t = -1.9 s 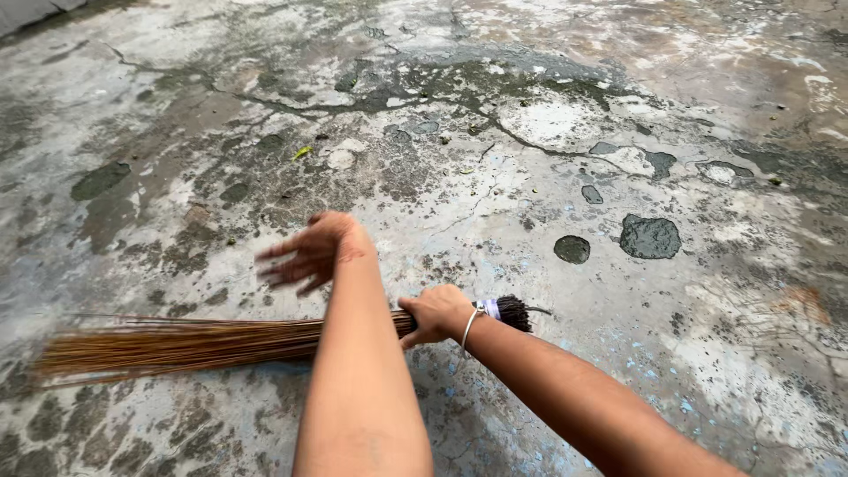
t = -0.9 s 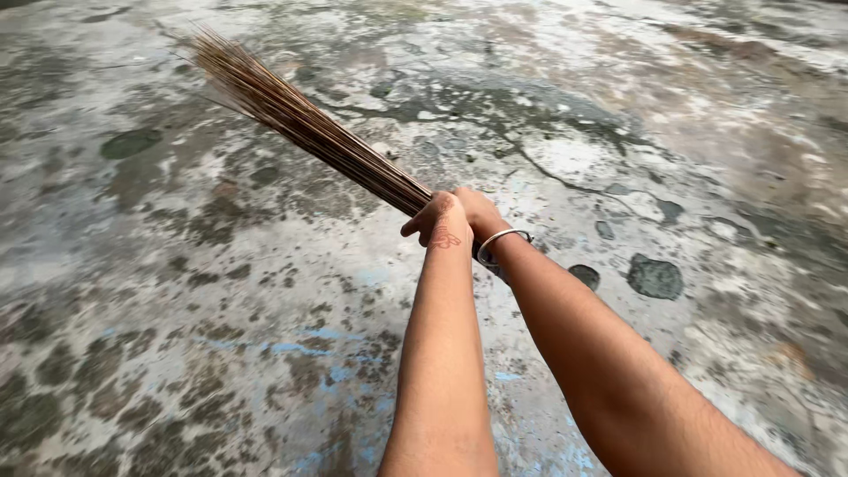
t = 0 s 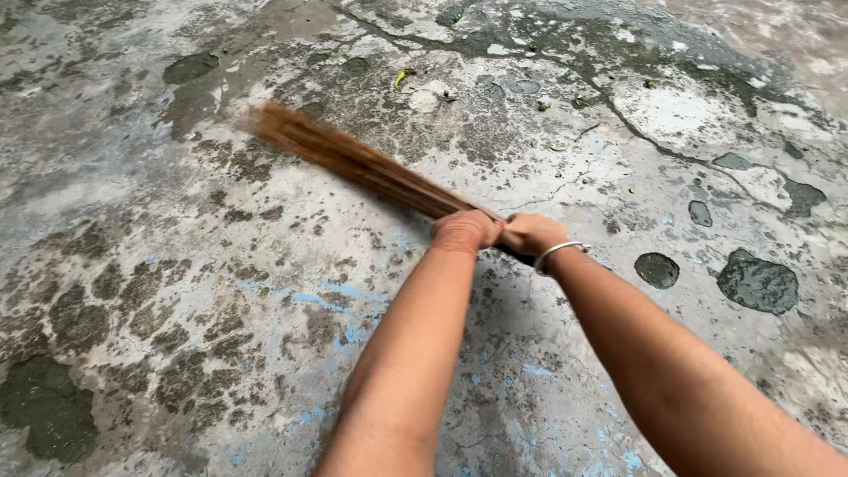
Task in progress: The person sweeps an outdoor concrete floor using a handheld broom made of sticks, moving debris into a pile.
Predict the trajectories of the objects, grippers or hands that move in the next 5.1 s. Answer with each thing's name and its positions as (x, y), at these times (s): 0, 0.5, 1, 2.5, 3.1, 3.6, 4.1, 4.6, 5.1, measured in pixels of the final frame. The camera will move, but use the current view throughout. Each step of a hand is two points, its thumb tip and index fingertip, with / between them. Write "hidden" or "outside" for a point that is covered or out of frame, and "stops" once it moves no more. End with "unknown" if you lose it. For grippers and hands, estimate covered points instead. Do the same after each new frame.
stick broom: (404, 187) (466, 172) (294, 272) (505, 174) (696, 180) outside (734, 248) (749, 257) (742, 340)
left hand: (504, 230)/(476, 226) (444, 249)/(431, 245) (373, 275)/(363, 272) (479, 244)/(470, 233) (613, 221)/(583, 227) (719, 290)/(673, 276) (629, 265)/(608, 239) (591, 260)/(584, 233) (574, 308)/(558, 275)
right hand: (493, 229)/(511, 231) (501, 234)/(521, 222) (384, 301)/(402, 271) (525, 235)/(553, 236) (665, 202)/(643, 235) (745, 270)/(771, 339) (635, 223)/(635, 250) (728, 226)/(774, 266) (655, 227)/(668, 260)

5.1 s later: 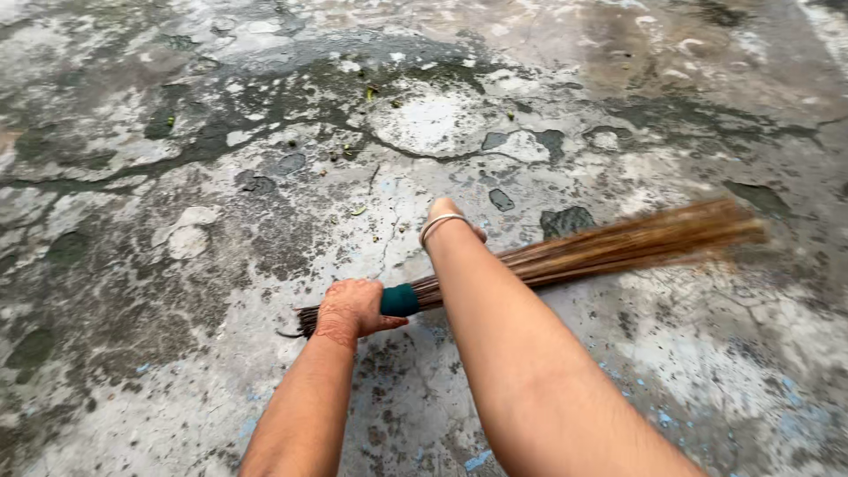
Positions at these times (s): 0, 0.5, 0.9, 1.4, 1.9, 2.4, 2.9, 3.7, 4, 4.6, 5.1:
stick broom: (530, 265) (397, 164) (469, 209) (407, 190) (505, 166) (505, 202) (311, 196) outside (138, 282) (309, 130) (276, 264)
left hand: (404, 328)/(374, 304) (363, 250)/(327, 273) (422, 307)/(380, 304) (360, 267)/(341, 282) (370, 240)/(357, 233) (300, 207)/(301, 191) (311, 223)/(305, 215) (115, 254)/(103, 236) (105, 277)/(94, 266) (206, 178)/(199, 162) (323, 145)/(317, 131)
right hand: (427, 201)/(455, 218) (435, 190)/(467, 226) (402, 231)/(426, 245) (346, 223)/(400, 228) (463, 193)/(496, 200) (466, 236)/(516, 225) (324, 242)/(347, 205) (131, 361)/(159, 341) (180, 286)/(209, 268) (305, 158)/(345, 155) (356, 240)/(369, 223)

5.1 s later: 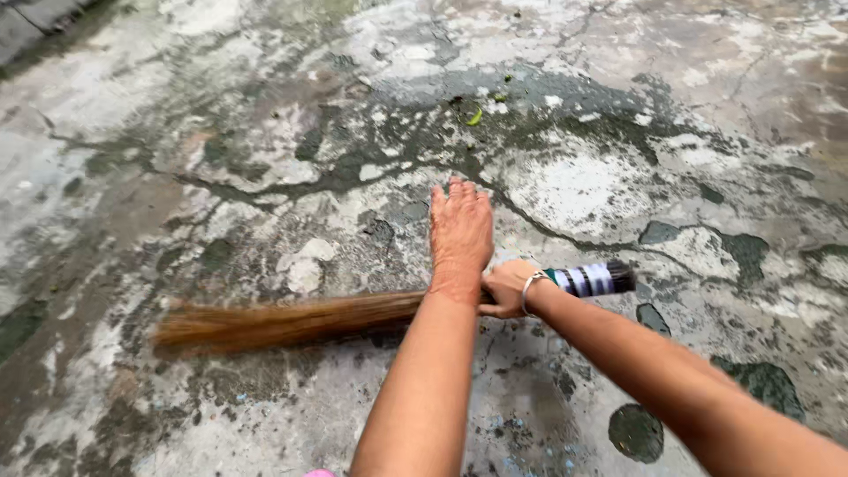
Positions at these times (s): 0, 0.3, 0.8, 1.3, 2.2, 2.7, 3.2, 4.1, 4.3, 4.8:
stick broom: (395, 309) (500, 339) (591, 221) (651, 273) (696, 308) (698, 368) (827, 273) (516, 202) (542, 181) (502, 240)
left hand: (480, 215)/(477, 196) (448, 291)/(448, 267) (542, 303)/(539, 271) (580, 313)/(585, 297) (616, 304)/(632, 296) (648, 312)/(664, 295) (646, 267)/(658, 256) (476, 192)/(479, 174) (472, 186)/(472, 162) (448, 171)/(439, 154)
right hand: (479, 312)/(497, 295) (601, 357)/(614, 332) (619, 279)/(655, 287) (704, 325)/(749, 320) (742, 367)/(794, 375) (806, 458)/(846, 446) (816, 308)/outside (489, 235)/(534, 222) (511, 220)/(557, 206) (453, 258)/(502, 261)

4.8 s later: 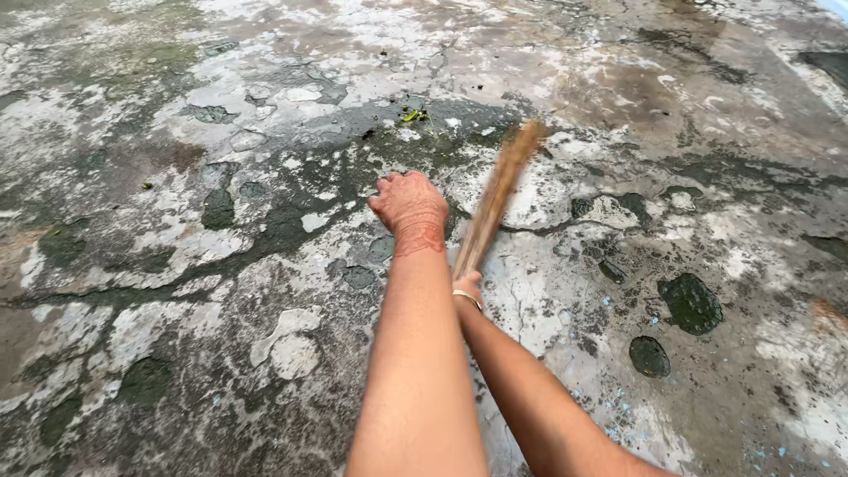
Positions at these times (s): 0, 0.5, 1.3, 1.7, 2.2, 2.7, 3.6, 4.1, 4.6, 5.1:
stick broom: (472, 254) (399, 160) (203, 236) (136, 382) (339, 169) (10, 342) outside (145, 313) (326, 176) outside
left hand: (431, 197)/(411, 184) (388, 164)/(390, 189) (200, 272)/(202, 290) (176, 310)/(170, 320) (215, 296)/(203, 299) (115, 330)/(50, 362) outside (113, 415)/(112, 453) (184, 323)/(178, 348) (100, 351)/(61, 403)
right hand: (431, 287)/(476, 275) (388, 168)/(396, 171) (234, 293)/(266, 271) (317, 316)/(308, 294) (374, 208)/(394, 194) (184, 360)/(206, 332) outside (237, 336)/(264, 300) (346, 224)/(375, 222) (188, 429)/(191, 400)

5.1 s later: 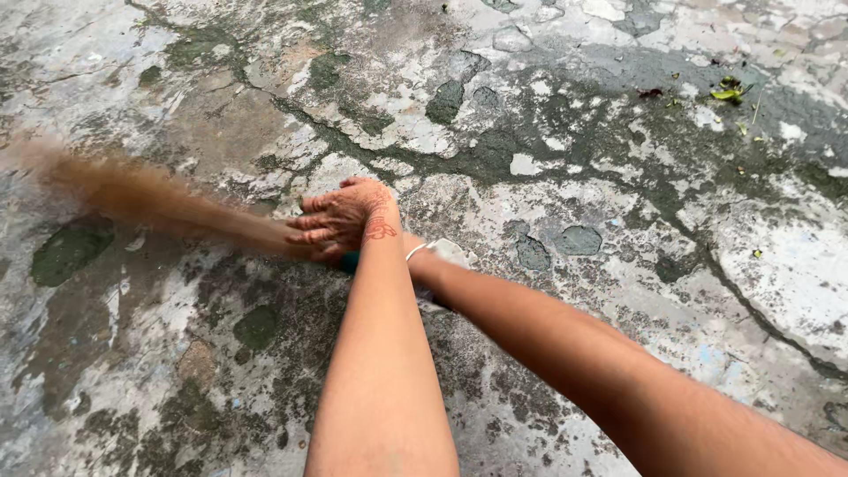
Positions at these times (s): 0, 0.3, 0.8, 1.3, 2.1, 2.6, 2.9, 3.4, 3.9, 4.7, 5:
stick broom: (245, 231) (311, 384) (538, 141) (565, 79) (799, 181) (727, 200) (720, 193) (646, 214) (630, 83) (798, 191) (728, 159)
left hand: (345, 183)/(308, 207) (356, 182)/(320, 205) (361, 185)/(326, 213) (445, 138)/(421, 169) (651, 182)/(605, 165) (563, 240)/(551, 218) (567, 218)/(569, 197) (492, 216)/(493, 201) (544, 170)/(532, 155) (590, 162)/(577, 144) (607, 146)/(605, 141)
right hand: (367, 278)/(376, 256) (387, 337)/(375, 302) (599, 209)/(631, 194) (550, 138)/(577, 159) (673, 160)/(741, 204) (600, 201)/(678, 232) (621, 185)/(686, 223) (531, 200)/(598, 235) (559, 118)/(631, 122) (727, 230)/(803, 214) (696, 200)/(730, 183)

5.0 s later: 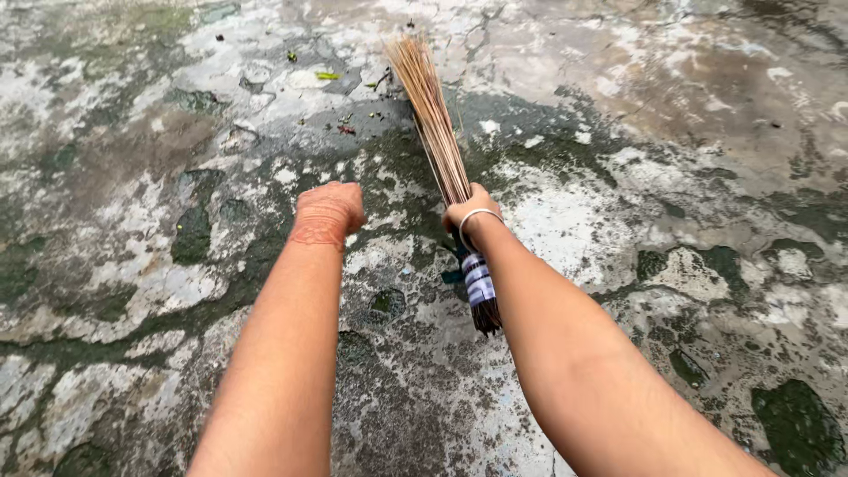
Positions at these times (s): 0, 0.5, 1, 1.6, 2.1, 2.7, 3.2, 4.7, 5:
stick broom: (452, 179) (608, 117) (635, 122) (809, 183) (731, 189) (400, 167) (527, 112) (463, 166) (406, 245)
left hand: (349, 216)/(349, 209) (548, 188)/(525, 221) (614, 201)/(592, 223) (679, 262)/(692, 246) (474, 200)/(475, 198) (328, 243)/(326, 241) (367, 205)/(369, 200) (405, 258)/(387, 228) (332, 307)/(301, 307)
right hand: (448, 223)/(465, 195) (558, 155)/(581, 160) (594, 182)/(628, 181) (746, 222)/(782, 231) (673, 253)/(730, 243) (421, 243)/(436, 208) (523, 175)/(540, 148) (423, 191)/(461, 213) (315, 278)/(374, 280)

